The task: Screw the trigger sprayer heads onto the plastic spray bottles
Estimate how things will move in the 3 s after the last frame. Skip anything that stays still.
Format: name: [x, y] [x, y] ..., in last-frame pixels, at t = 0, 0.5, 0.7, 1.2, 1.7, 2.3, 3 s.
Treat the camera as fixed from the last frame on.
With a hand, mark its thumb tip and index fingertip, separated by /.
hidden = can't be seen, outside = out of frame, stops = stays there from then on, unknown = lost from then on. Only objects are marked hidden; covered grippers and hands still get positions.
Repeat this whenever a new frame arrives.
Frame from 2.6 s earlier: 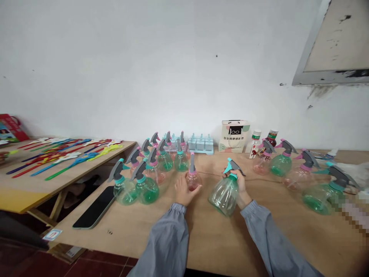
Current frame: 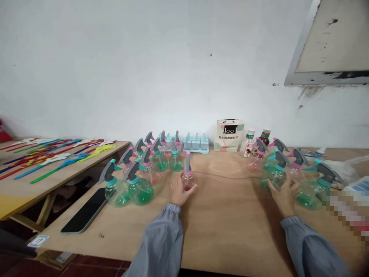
pink spray bottle: [188, 176] [189, 176] [198, 181] [214, 192] [222, 192] [216, 188] [215, 195]
green spray bottle: [176, 160] [176, 160] [176, 160] [176, 160] [182, 162] [190, 178] [191, 178]
left hand: [194, 185]/[183, 172] [196, 186]/[186, 172] [202, 191]/[193, 174] [189, 172]/[179, 163] [188, 165]/[179, 158] [195, 178]/[188, 169] [196, 178]/[188, 169]
right hand: [267, 178]/[285, 173] [262, 178]/[287, 173] [235, 185]/[238, 177] [210, 181]/[215, 166] [221, 178]/[217, 175] [220, 168]/[218, 169] [217, 174]/[214, 176]

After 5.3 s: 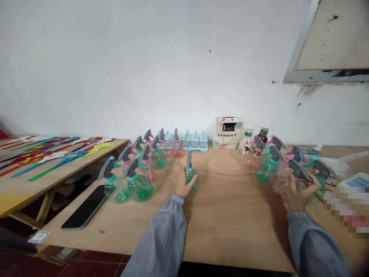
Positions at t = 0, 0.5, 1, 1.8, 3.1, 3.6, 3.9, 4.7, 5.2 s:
green spray bottle: [190, 174] [196, 177] [213, 187] [214, 190] [216, 201] [215, 199] [214, 195] [232, 173] [240, 161]
pink spray bottle: [178, 147] [178, 147] [178, 147] [179, 149] [186, 177] stops
left hand: [194, 175]/[188, 167] [199, 180]/[194, 168] [204, 184]/[202, 169] [184, 156]/[185, 150] [191, 183]/[192, 174] stops

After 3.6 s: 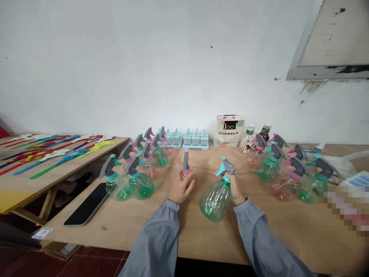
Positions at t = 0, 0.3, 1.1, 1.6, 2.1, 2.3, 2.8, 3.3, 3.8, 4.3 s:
green spray bottle: [217, 197] [215, 193] [233, 171] [241, 159] [241, 154] stops
pink spray bottle: [187, 175] [187, 176] [186, 174] [186, 175] [186, 174] [187, 174] [211, 182] [219, 187] [214, 187] [211, 175]
green spray bottle: [141, 183] [141, 183] [141, 183] [141, 183] [141, 183] [141, 183] [141, 183] [140, 183] [164, 184] [182, 180]
left hand: [192, 181]/[193, 172] [192, 181]/[193, 172] [192, 181]/[193, 172] [192, 181]/[193, 171] [192, 181]/[193, 172] [192, 181]/[193, 171] [210, 202]/[216, 188] [135, 177]/[112, 180] [165, 175]/[158, 173] [181, 175]/[178, 170]
right hand: [224, 172]/[218, 172] [223, 171]/[218, 169] [228, 172]/[239, 162] [234, 163]/[249, 161] [235, 158]/[250, 156] [236, 158]/[252, 156] [206, 178]/[213, 162] [216, 173]/[215, 166] [206, 172]/[208, 168] [216, 158]/[215, 160]

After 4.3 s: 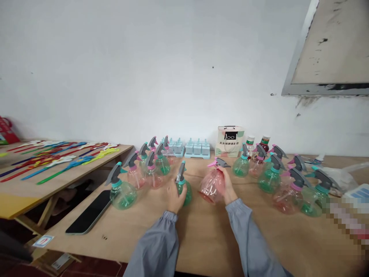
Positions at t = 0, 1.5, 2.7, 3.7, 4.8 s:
pink spray bottle: [213, 184] [214, 201] [246, 188] [252, 178] [249, 175]
green spray bottle: [183, 189] [188, 181] [189, 181] [189, 181] [219, 199]
left hand: [183, 184]/[180, 178] [194, 182]/[185, 171] [194, 182]/[185, 171] [194, 183]/[186, 172] [190, 183]/[186, 172]
right hand: [217, 167]/[216, 169] [219, 179]/[217, 178] [247, 172]/[250, 172] [243, 180]/[258, 172] [216, 184]/[222, 169]

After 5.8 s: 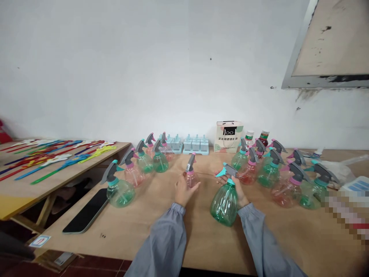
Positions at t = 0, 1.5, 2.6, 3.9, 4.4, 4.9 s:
green spray bottle: [225, 201] [221, 206] [264, 190] [262, 187] stops
pink spray bottle: [190, 177] [190, 177] [190, 177] [208, 186] [213, 194] [212, 198]
green spray bottle: [160, 160] [160, 160] [160, 160] hidden [184, 176] [186, 175]
right hand: [230, 175]/[217, 172] [227, 180]/[217, 176] [266, 175]/[275, 171] [201, 177]/[206, 162] [217, 171]/[210, 169] [216, 175]/[212, 174]

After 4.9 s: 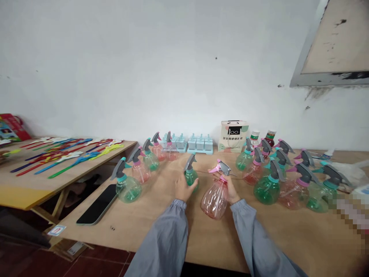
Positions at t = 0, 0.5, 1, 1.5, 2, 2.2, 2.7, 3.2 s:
pink spray bottle: [216, 197] [213, 197] [215, 198] [215, 192] [230, 180] [228, 180] [229, 172] [228, 167]
right hand: [220, 174]/[216, 173] [220, 172]/[216, 172] [220, 174]/[217, 175] [220, 172]/[217, 172] [227, 172]/[236, 164] [225, 180]/[237, 171] stops

